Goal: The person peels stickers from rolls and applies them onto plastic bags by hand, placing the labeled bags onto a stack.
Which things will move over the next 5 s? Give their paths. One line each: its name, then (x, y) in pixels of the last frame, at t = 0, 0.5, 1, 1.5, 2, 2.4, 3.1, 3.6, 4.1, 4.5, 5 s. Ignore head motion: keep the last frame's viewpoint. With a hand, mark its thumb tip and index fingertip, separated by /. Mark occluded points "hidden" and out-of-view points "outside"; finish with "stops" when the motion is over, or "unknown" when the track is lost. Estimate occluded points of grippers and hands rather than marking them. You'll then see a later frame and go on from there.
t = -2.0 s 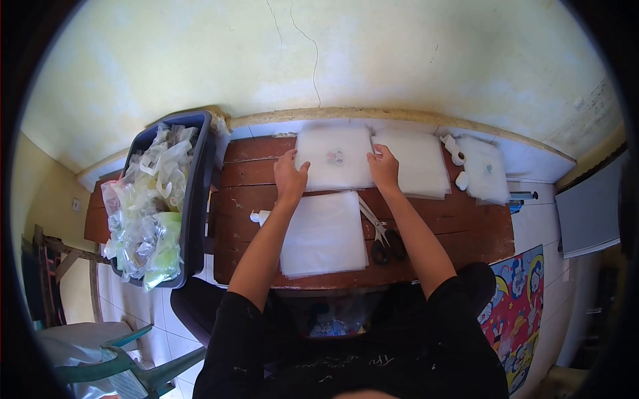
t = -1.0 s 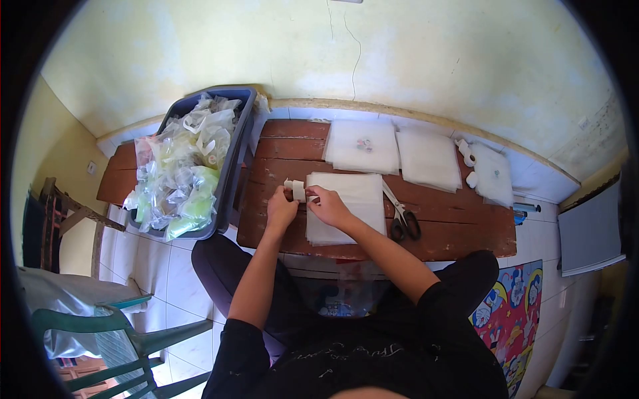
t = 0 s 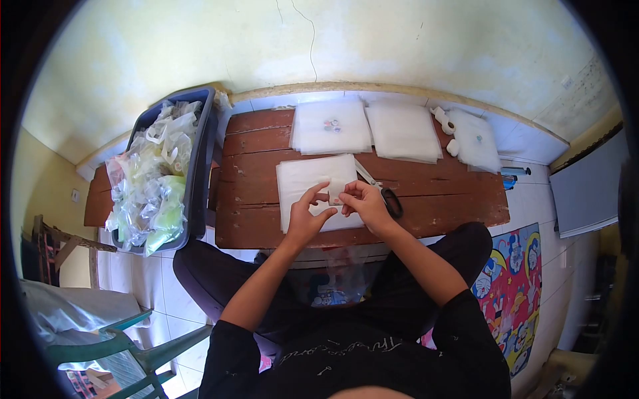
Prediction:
white sticker roll strip: (336, 194) (337, 196) (340, 198) (336, 200) (327, 197) (326, 198) (273, 176) (263, 185) stops
left hand: (337, 210)/(330, 188) (335, 207)/(329, 189) (337, 206)/(338, 200) (335, 205)/(336, 203) (331, 205)/(333, 200) (333, 206)/(334, 202) (274, 182)/(272, 174) (254, 177)/(245, 168) (325, 197)/(328, 190) (313, 194)/(318, 185) (313, 199)/(314, 185)
right hand: (341, 195)/(342, 194) (342, 194)/(344, 193) (345, 189)/(347, 189) (343, 194)/(346, 185) (338, 205)/(337, 197) (338, 205)/(338, 199) (341, 195)/(342, 190) (334, 199)/(335, 194) (336, 207)/(334, 200) (330, 199)/(331, 195) (330, 199)/(331, 202)

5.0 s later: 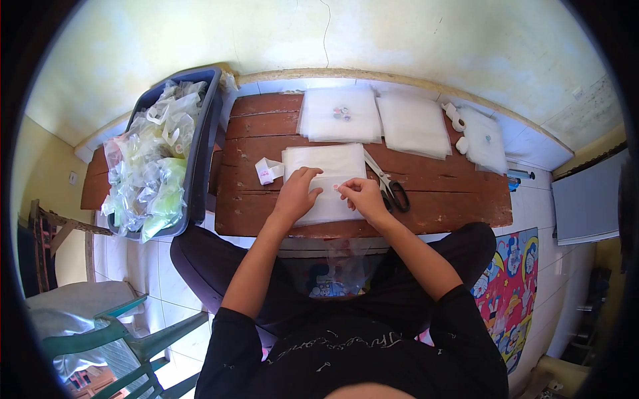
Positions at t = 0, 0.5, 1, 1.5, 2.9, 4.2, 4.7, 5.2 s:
small round sticker: (336, 187) (328, 183) (328, 183) (326, 184) hidden (356, 103) (347, 116) (345, 112)
clear plastic bag: (324, 184) (324, 184) (324, 184) (324, 184) (324, 184) (349, 112) (343, 116) (341, 114)
left hand: (320, 188)/(322, 173) (317, 196)/(321, 179) (319, 197)/(325, 184) (322, 194)/(324, 183) (330, 207)/(335, 181) (318, 115)/(305, 97) (313, 125)/(308, 108) (321, 142)/(317, 134)
right hand: (338, 189)/(338, 192) (333, 184)/(331, 187) (331, 185)/(328, 188) (329, 182)/(328, 188) (361, 187)/(368, 166) (390, 107)/(394, 102) (374, 120)/(376, 116) (350, 139)/(352, 136)

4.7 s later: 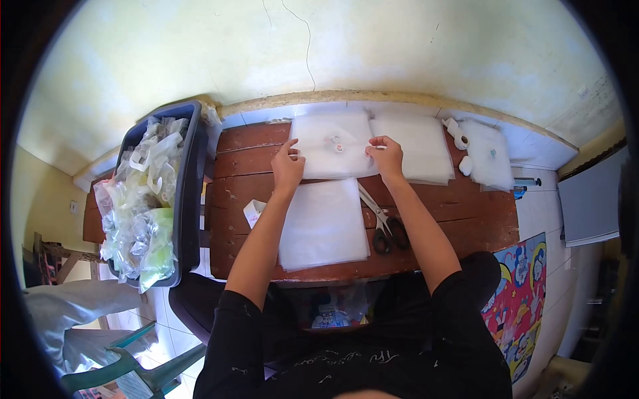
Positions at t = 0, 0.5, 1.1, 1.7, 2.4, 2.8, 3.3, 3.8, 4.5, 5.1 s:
white sticker roll strip: (255, 211) (255, 211) (258, 211) (284, 199) (334, 211) (325, 220) (326, 220) (326, 217) (314, 223) (318, 214)
left hand: (302, 160)/(296, 141) (310, 182)/(305, 173) (260, 223)/(248, 205) (287, 220)/(285, 205) (326, 235)/(325, 229) (325, 235)/(324, 234) (327, 240)/(326, 235) (326, 240)/(326, 234) (322, 238)/(324, 239) (322, 238)/(321, 236)
right hand: (368, 149)/(370, 144) (341, 177)/(343, 173) (268, 235)/(263, 216) (290, 224)/(291, 211) (354, 211)/(353, 207) (333, 234)/(335, 226) (339, 227)/(341, 223) (334, 232)/(333, 227) (328, 244)/(326, 236) (332, 243)/(332, 237)

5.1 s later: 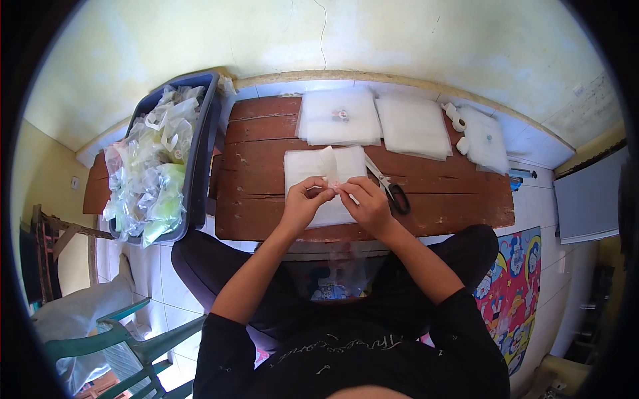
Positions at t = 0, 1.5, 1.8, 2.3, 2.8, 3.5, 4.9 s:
white sticker roll strip: (329, 168) (263, 161) stops
left hand: (331, 190)/(330, 190) (327, 183)/(323, 168) (320, 183)/(318, 166) (323, 190)/(322, 176) (318, 201)/(319, 186) (317, 201)/(325, 188) (315, 199)/(314, 176)
right hand: (341, 193)/(341, 184) (338, 195)/(336, 186) (332, 195)/(334, 185) (338, 188)/(339, 190) (339, 182)/(337, 186) (335, 186)/(334, 193) (353, 186)/(362, 171)

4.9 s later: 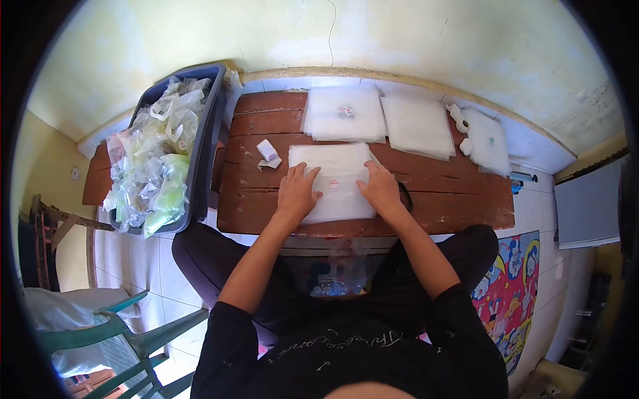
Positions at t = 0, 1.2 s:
right hand: (357, 183)/(366, 167) (370, 177)/(373, 166)

